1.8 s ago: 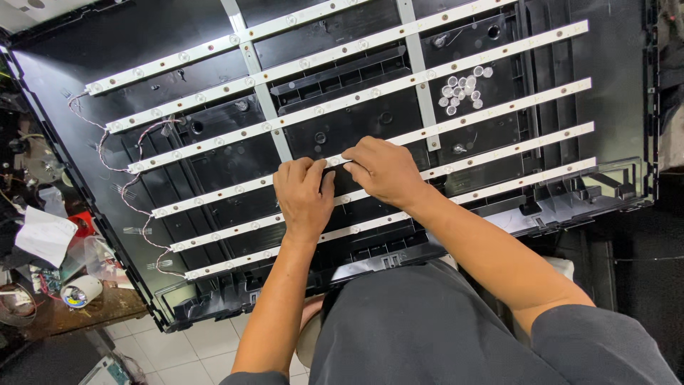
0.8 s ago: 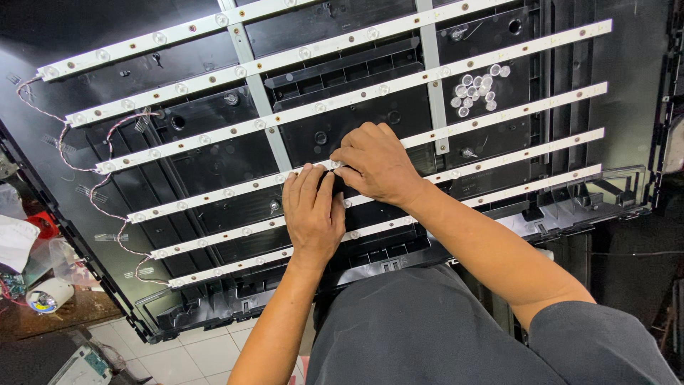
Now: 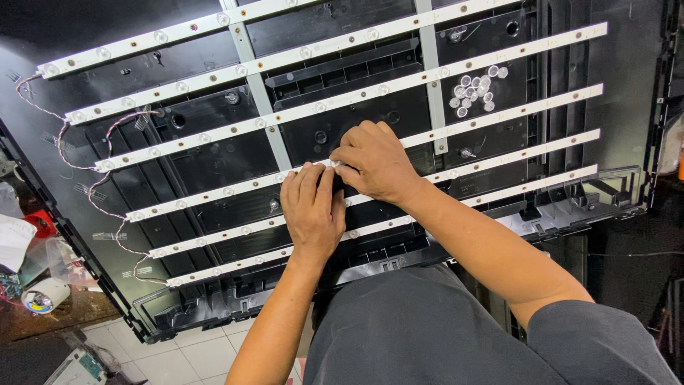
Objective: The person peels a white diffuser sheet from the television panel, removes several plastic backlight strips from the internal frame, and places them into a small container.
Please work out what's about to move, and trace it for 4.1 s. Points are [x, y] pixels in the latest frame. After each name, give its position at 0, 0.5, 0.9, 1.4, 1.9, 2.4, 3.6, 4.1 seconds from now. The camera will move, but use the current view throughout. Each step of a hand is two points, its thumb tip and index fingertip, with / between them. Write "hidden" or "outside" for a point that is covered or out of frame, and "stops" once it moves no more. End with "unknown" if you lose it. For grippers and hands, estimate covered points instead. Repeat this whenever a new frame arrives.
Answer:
left hand: [341, 194]/[332, 173] [340, 194]/[332, 173] [338, 195]/[331, 174] [339, 197]/[332, 179] [341, 198]/[333, 181] [302, 161]/[261, 130] [371, 263]/[370, 241] [363, 233]/[363, 231]
right hand: [333, 173]/[338, 164] [333, 174]/[337, 163] [341, 175]/[335, 156] [334, 175]/[334, 157] [327, 152]/[328, 144] [373, 208]/[370, 188] [400, 236]/[392, 230] [395, 228]/[399, 219]

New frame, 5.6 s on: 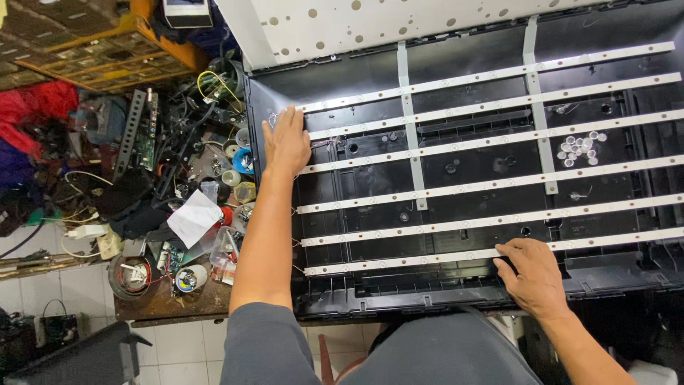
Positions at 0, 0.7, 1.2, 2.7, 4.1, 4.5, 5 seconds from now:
left hand: [307, 136]/[299, 110] [325, 194]/[322, 167] [342, 236]/[335, 209] [412, 294]/[371, 265] [487, 264]/[464, 230] stops
right hand: [498, 266]/[499, 251] [496, 263]/[498, 251] [494, 261]/[497, 249] [506, 279]/[504, 257] [596, 172]/[604, 157] [605, 156]/[613, 161] [557, 150]/[580, 139]

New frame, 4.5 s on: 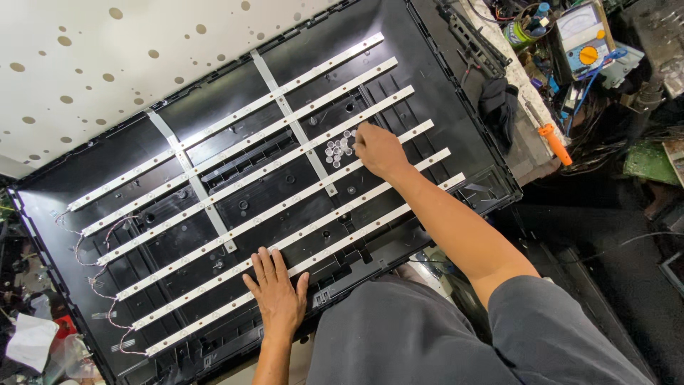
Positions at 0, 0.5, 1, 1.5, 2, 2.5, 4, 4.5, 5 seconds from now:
bunch of small clear round plastic lenses: [341, 149] [333, 148] [327, 143] hidden hidden hidden hidden hidden [350, 150]
right hand: [360, 149]/[364, 152] [324, 157]/[342, 139] [324, 156]/[336, 142] [318, 159]/[329, 145] [326, 147]/[330, 147] [321, 147]/[331, 146] [313, 152]/[331, 152] [339, 104]/[350, 124] [338, 133]/[348, 141]

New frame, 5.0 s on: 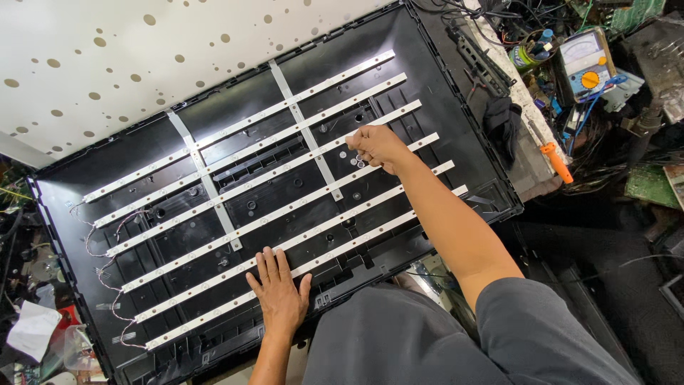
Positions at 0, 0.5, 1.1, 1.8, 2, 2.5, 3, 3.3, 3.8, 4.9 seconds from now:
bunch of small clear round plastic lenses: [359, 157] [360, 158] hidden hidden hidden [374, 181] hidden hidden hidden [168, 336]
left hand: [309, 279]/[279, 254] [335, 180]/[331, 171] [352, 159]/[353, 149] [351, 163]/[346, 161] [348, 165]/[345, 161] [355, 175]/[354, 177] [378, 232]/[380, 218] [377, 251]/[371, 233] [303, 291]/[303, 317] [144, 375]/outside
right hand: [349, 140]/[358, 149] [356, 154]/[368, 162] [363, 165]/[365, 163] [362, 156]/[360, 155] [358, 165]/[354, 159] [358, 168]/[362, 170] [359, 195]/[356, 214] [369, 196]/[389, 226] [309, 226]/[324, 256] [157, 305]/[162, 337]

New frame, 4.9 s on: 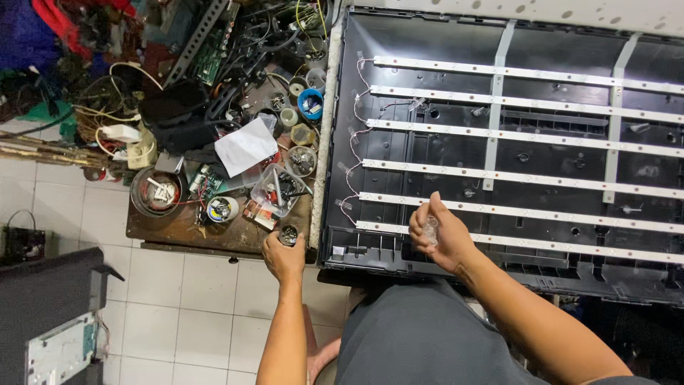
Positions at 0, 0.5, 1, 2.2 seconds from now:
bunch of small clear round plastic lenses: [429, 228] [449, 214] [479, 226] [672, 258]
small round clear container of screws: [287, 235] [356, 220] [457, 227] [670, 260]
left hand: [302, 240]/[277, 236] [370, 232]/[347, 211] [462, 237]/[462, 221] [669, 272]/[660, 244]
right hand: [432, 195]/[423, 225] [470, 178]/[450, 207] [496, 196]/[469, 219] [670, 281]/[665, 240]

